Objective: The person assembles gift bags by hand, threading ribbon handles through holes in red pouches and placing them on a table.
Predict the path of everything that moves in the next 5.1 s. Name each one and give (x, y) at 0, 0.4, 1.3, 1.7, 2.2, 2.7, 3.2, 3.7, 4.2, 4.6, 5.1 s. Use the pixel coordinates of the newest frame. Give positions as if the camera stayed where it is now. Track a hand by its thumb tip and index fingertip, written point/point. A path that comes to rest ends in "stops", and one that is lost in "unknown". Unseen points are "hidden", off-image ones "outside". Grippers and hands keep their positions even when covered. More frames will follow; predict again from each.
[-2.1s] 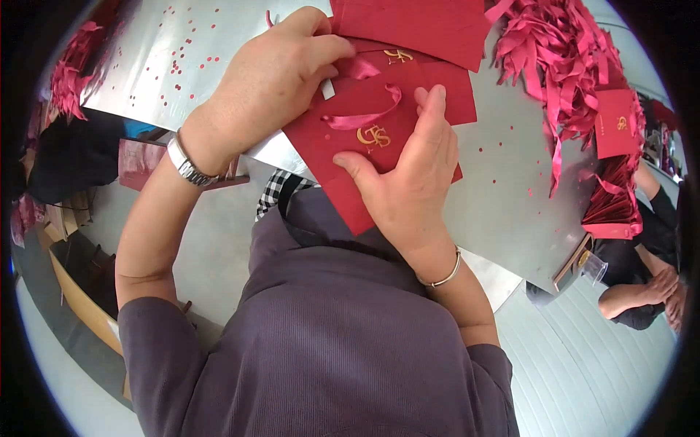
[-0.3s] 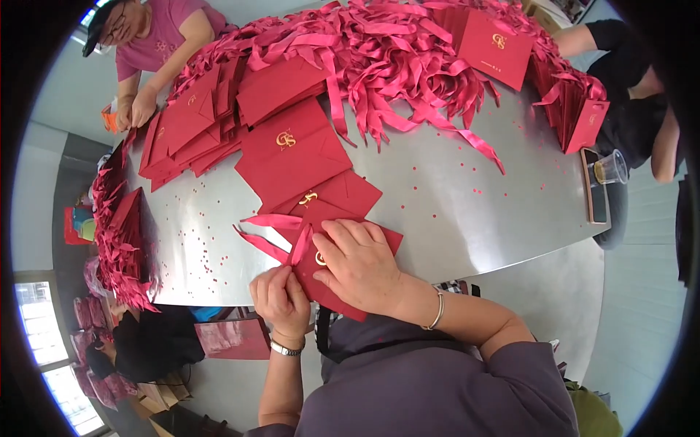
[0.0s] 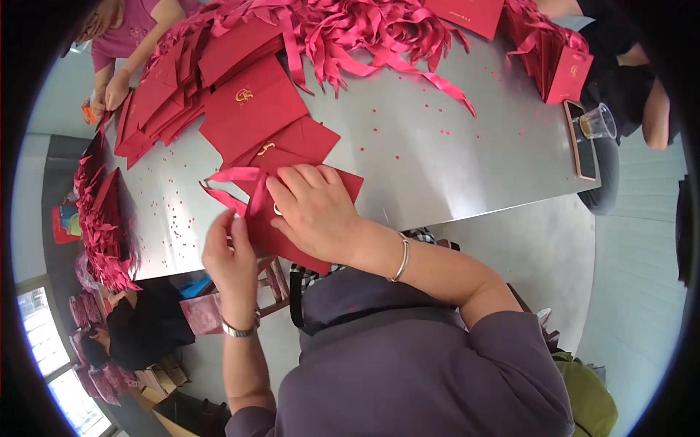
red paper gift bag with gold logo: (301, 219) (288, 216) (306, 204) (312, 195) (312, 216) (317, 219) (320, 216) (329, 217) (310, 217) (322, 221) (324, 224)
pink satin ribbon: (257, 194) (239, 182) (256, 184) (274, 131) (290, 142) (294, 144) (281, 162) (269, 181) (256, 200) stops
pink satin ribbon: (446, 87) (446, 87) (413, 98) (456, 153) (438, 178) (412, 178) (372, 178) (336, 179) (306, 180) (341, 176) (334, 191)
left hand: (239, 220)/(234, 211) (254, 203)/(249, 194) (242, 207)/(240, 185) (282, 189)/(265, 177) (289, 189)/(283, 173) (295, 194)/(288, 173) (299, 192)/(296, 177) (308, 180)/(312, 173) (247, 216)/(230, 196) (278, 229)/(268, 220) (279, 234)/(271, 221)
right hand: (281, 221)/(274, 183) (318, 181)/(308, 145) (453, 131)/(454, 113) (408, 98)/(411, 89) (300, 174)/(304, 168) (302, 178)/(305, 173) (306, 174)/(296, 156) (321, 182)/(316, 161) (319, 193)/(300, 159) (383, 195)/(352, 157) (434, 236)/(396, 211)

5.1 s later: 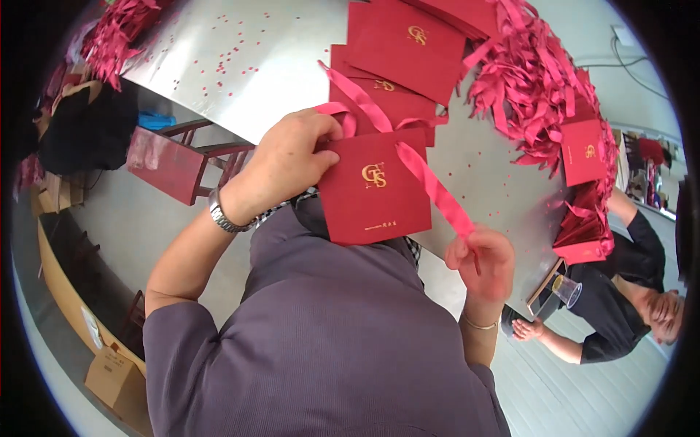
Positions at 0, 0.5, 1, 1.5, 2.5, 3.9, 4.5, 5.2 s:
red paper gift bag with gold logo: (375, 186) (360, 198) (355, 197) (351, 194) (347, 193) (343, 195) (342, 190) (344, 177)
pink satin ribbon: (335, 109) (342, 116) (344, 115) (341, 113) (332, 112) (399, 115) (392, 111) (375, 99)
pink satin ribbon: (429, 182) (400, 163) (397, 158) (388, 150) (378, 151) (375, 159) (377, 156) (340, 194)
left hand: (327, 156)/(330, 139) (337, 160)/(336, 152) (330, 159)/(330, 149) (327, 155)/(332, 150) (322, 155)/(326, 149) (324, 154)/(332, 153) (317, 160)/(317, 158) (300, 151)/(300, 145)
right hand: (464, 276)/(465, 244) (363, 181)/(369, 187) (355, 168)/(368, 183) (349, 171)/(365, 182) (348, 170)/(367, 185) (339, 173)/(358, 185) (341, 180)/(350, 180) (376, 198)/(358, 186)

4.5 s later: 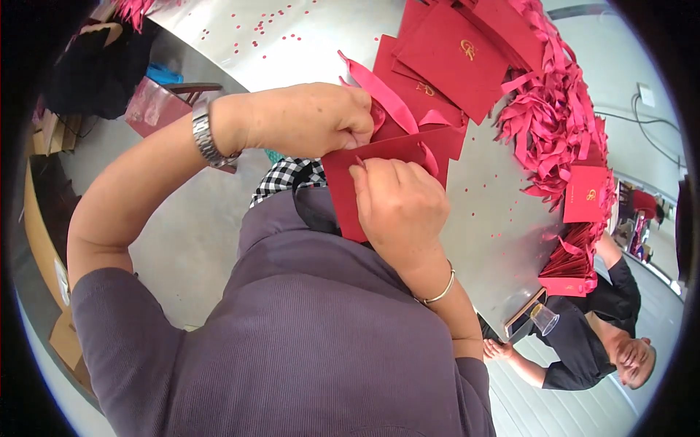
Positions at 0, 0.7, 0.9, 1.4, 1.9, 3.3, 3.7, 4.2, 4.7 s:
red paper gift bag with gold logo: (366, 184) (373, 171) (373, 166) (377, 168) (403, 154) (566, 169) (567, 174) (577, 190) (577, 190)
pink satin ribbon: (433, 117) (418, 101) (415, 101) (421, 105) (429, 82) hidden hidden hidden hidden
pink satin ribbon: (429, 158) (385, 189) (378, 157) (375, 124) (443, 132) (594, 179) stops
red paper gift bag with gold logo: (424, 101) (424, 101) (424, 101) (424, 101) (424, 101) hidden hidden (405, 110) (409, 116)
left hand: (344, 146)/(345, 144) (327, 133)/(330, 127) (307, 98)/(311, 92) (311, 117)/(312, 96) (323, 138)/(319, 106) (549, 168)/(570, 135) (533, 187)/(561, 183) (384, 85)/(394, 53) (434, 42)/(424, 0)
right hand: (364, 172)/(374, 175) (400, 200)/(384, 183) (361, 200)/(361, 183) (355, 208)/(353, 191) (371, 223)/(376, 212) (555, 182)/(576, 189) (560, 184)/(577, 193) (498, 172)/(513, 153) (507, 198)/(517, 175)

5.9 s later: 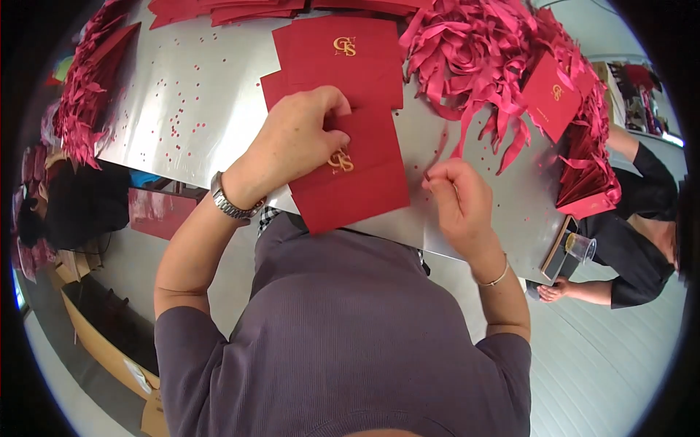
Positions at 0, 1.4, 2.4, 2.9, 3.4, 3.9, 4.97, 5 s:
red paper gift bag with gold logo: (350, 172) (340, 187) (346, 187) (352, 184) (330, 188) (354, 192) stops
pink satin ribbon: (462, 142) (437, 126) (378, 152) (425, 178) (441, 187) (447, 207) (356, 118) (355, 118)
left hand: (339, 134)/(338, 110) (347, 139)/(357, 132) (294, 158)/(300, 141) (296, 159)/(292, 152) (281, 161)/(280, 156) (308, 159)/(309, 149) (332, 167)/(334, 153) (332, 167)/(333, 154)
right hand: (418, 190)/(425, 183) (359, 147)/(367, 131) (375, 168)/(378, 130) (478, 230)/(473, 198) (472, 246)/(481, 217) (461, 202)/(454, 180) (358, 165)/(371, 172) (356, 167)/(371, 173)

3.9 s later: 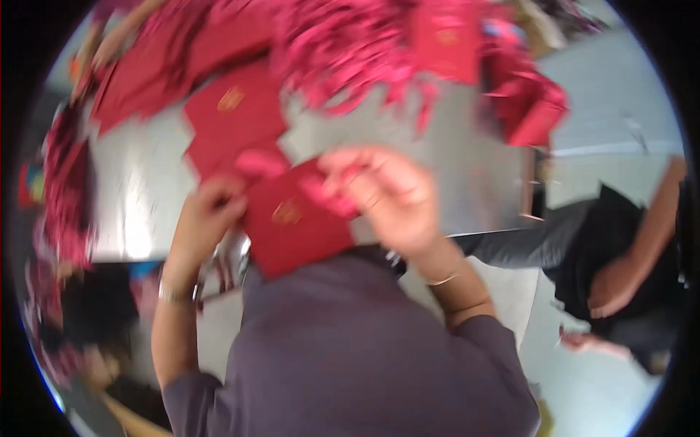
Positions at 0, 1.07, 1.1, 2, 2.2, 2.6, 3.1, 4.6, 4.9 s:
red paper gift bag with gold logo: (295, 219) (280, 224) (277, 225) (269, 225) (271, 224) (278, 210) (286, 207) (265, 206) (235, 178)
pink satin ribbon: (328, 194) (257, 154) (256, 155) (259, 157) (259, 155) (279, 223) (268, 178) (246, 170) (155, 123)
pink satin ribbon: hidden hidden hidden hidden hidden hidden hidden (334, 96) (376, 136)
left hand: (239, 203)/(238, 195) (254, 203)/(253, 190) (254, 203)/(252, 191) (239, 196)/(244, 193) (243, 202)/(247, 197) (237, 194)/(238, 189) (179, 161)/(178, 160) (232, 185)/(229, 174) (167, 181)/(165, 165)
right hand: (340, 184)/(324, 168) (274, 193)/(288, 195) (272, 195)/(288, 196) (258, 207)/(269, 208) (256, 208)/(269, 208) (302, 236)/(292, 215) (316, 231)/(313, 176) (329, 109)/(337, 97) (396, 165)/(398, 160)

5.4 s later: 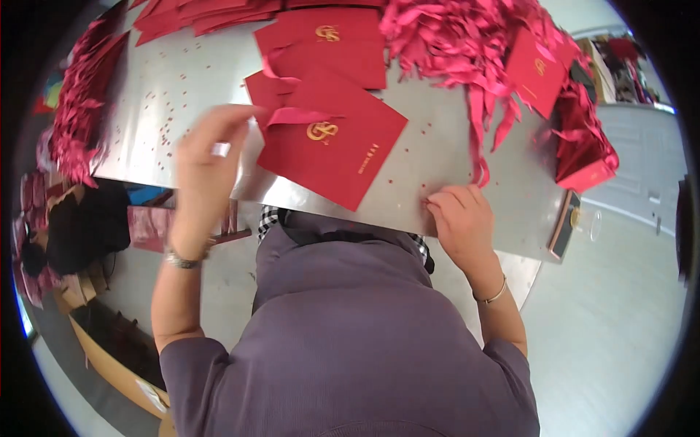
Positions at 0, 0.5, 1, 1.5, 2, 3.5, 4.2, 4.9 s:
red paper gift bag with gold logo: (331, 140) (319, 140) (326, 173) (328, 187) (329, 186) (335, 197) (330, 198) (329, 194)
pink satin ribbon: (290, 115) (277, 60) (294, 87) (304, 96) (306, 96) (305, 95) (300, 98) (303, 90)
pink satin ribbon: (479, 158) (423, 136) (429, 114) (420, 110) (421, 107) (423, 103) (418, 103) (414, 119)
left hand: (241, 126)/(247, 105) (254, 96)/(233, 78) (313, 134)/(307, 117) (318, 150)/(322, 133) (319, 152)/(327, 139) (327, 157)/(327, 136) (323, 150)/(328, 136) (306, 132)/(307, 131)
right hand: (432, 210)/(434, 198) (361, 210)/(364, 202) (351, 146)/(352, 138) (340, 146)/(344, 144) (353, 149)/(352, 142) (345, 143)/(348, 141) (340, 142)/(342, 127) (341, 167)/(341, 131)

